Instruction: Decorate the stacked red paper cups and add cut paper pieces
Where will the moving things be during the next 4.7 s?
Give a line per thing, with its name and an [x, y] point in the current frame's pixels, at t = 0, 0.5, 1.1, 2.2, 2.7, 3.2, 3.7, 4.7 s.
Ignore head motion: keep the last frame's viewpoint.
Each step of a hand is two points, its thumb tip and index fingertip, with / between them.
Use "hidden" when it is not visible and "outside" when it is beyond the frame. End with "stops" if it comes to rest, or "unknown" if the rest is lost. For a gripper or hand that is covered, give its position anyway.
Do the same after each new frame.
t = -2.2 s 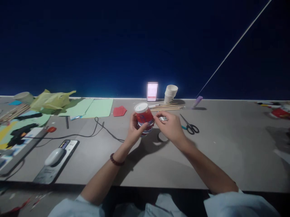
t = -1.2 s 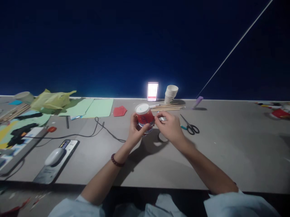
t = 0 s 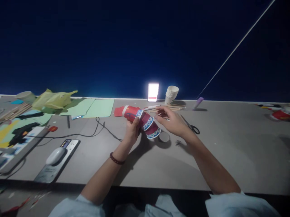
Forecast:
stacked red decorated paper cups: [142, 121] [142, 117] [154, 112] [156, 103] [151, 108] stops
white round paper cup bottom: [164, 137] [164, 137] [164, 137] [164, 137] [165, 137] [166, 135] [162, 128] [159, 127]
left hand: [138, 116]/[137, 110] [138, 114]/[138, 109] [141, 117]/[141, 112] [136, 115]/[135, 112] [158, 138]/[161, 134] [162, 136]/[162, 137] [158, 129]/[155, 129] [158, 131]/[158, 129]
right hand: [154, 117]/[154, 110] [153, 128]/[149, 112] [168, 117]/[164, 104] [167, 107]/[167, 107] [157, 113]/[161, 111] [164, 110]/[166, 106] [164, 125]/[164, 124] [161, 130]/[163, 129]

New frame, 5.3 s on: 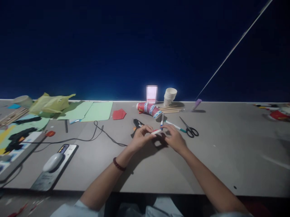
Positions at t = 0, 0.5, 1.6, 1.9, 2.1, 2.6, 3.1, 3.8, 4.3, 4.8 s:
white round paper cup bottom: [156, 132] [156, 132] [148, 125] [148, 127] [149, 127] [148, 128] [147, 126] [151, 132] [154, 133] [156, 135]
black scissors: [189, 129] [186, 125] [168, 132] [161, 141] [161, 141] [160, 141] [160, 137] [159, 138] [163, 135] [165, 133]
left hand: [157, 136]/[152, 135] [156, 134]/[153, 133] [147, 124]/[143, 123] [146, 125]/[145, 124] [147, 124]/[145, 124] [149, 126]/[145, 125] [147, 124]/[151, 121] [145, 123]/[151, 120] [153, 132]/[152, 123] [156, 134]/[155, 125]
right hand: [163, 132]/[161, 129] [188, 125]/[188, 124] [167, 134]/[169, 135] [161, 146]/[161, 144] [159, 147]/[160, 144] [157, 150]/[160, 145] [159, 144]/[164, 141] [159, 143]/[163, 141] [160, 139]/[166, 139] [159, 139]/[165, 136]

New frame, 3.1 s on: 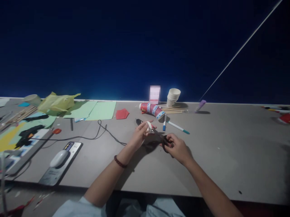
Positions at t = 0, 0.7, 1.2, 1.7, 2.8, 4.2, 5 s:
white round paper cup bottom: [150, 127] [154, 133] [156, 133] [159, 136] [162, 139] [150, 126] [147, 126]
black scissors: [162, 138] [162, 139] [166, 135] [168, 133] hidden [161, 140] [161, 141]
left hand: [149, 124]/[153, 122] [148, 123]/[153, 120] [156, 132]/[155, 123] [158, 135]/[157, 126] [160, 137]/[160, 135] [153, 127]/[150, 126] [150, 126]/[147, 124]

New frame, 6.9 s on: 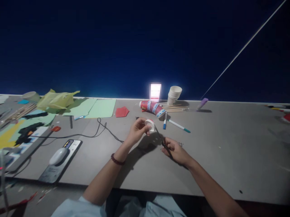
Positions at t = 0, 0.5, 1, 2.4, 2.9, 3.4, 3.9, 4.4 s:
left hand: [152, 126]/[147, 125] [152, 127]/[151, 128] [154, 129]/[153, 128] [151, 127]/[151, 126] [154, 129]/[154, 130] [152, 129]/[150, 130] [154, 130]/[152, 133] [152, 129]/[150, 131]

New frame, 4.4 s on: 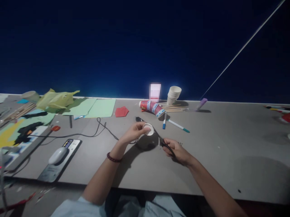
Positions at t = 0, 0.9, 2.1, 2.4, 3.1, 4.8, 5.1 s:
black scissors: [163, 142] [162, 142] [163, 143] [162, 144] [163, 142] [175, 105] [173, 122]
left hand: [151, 129]/[149, 131] [150, 129]/[147, 133] [151, 130]/[147, 134] [152, 131]/[149, 135] [154, 130]/[151, 133] [152, 125]/[151, 125] [156, 129]/[151, 126]
right hand: [161, 147]/[165, 148] [160, 147]/[166, 148] [160, 147]/[167, 148] [162, 148]/[162, 148] [161, 147]/[165, 147] [172, 108]/[177, 108] [165, 124]/[171, 124]

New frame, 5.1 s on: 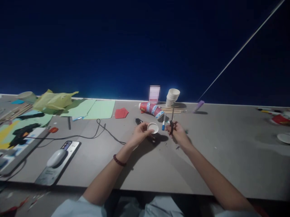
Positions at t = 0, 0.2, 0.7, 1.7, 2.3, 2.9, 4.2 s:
black scissors: [172, 124] [167, 133] [165, 133] [164, 136] [163, 136] [163, 136] [161, 139]
left hand: [156, 130]/[151, 127] [154, 129]/[151, 128] [148, 124]/[149, 124] [150, 125]/[145, 121] [150, 126]/[145, 122] [150, 125]/[145, 122] [153, 127]/[148, 127]
right hand: [165, 126]/[170, 126] [160, 136]/[165, 133] [166, 134]/[164, 139] [159, 140]/[163, 140] [159, 140]/[163, 140] [158, 140]/[163, 141] [156, 144]/[158, 143]

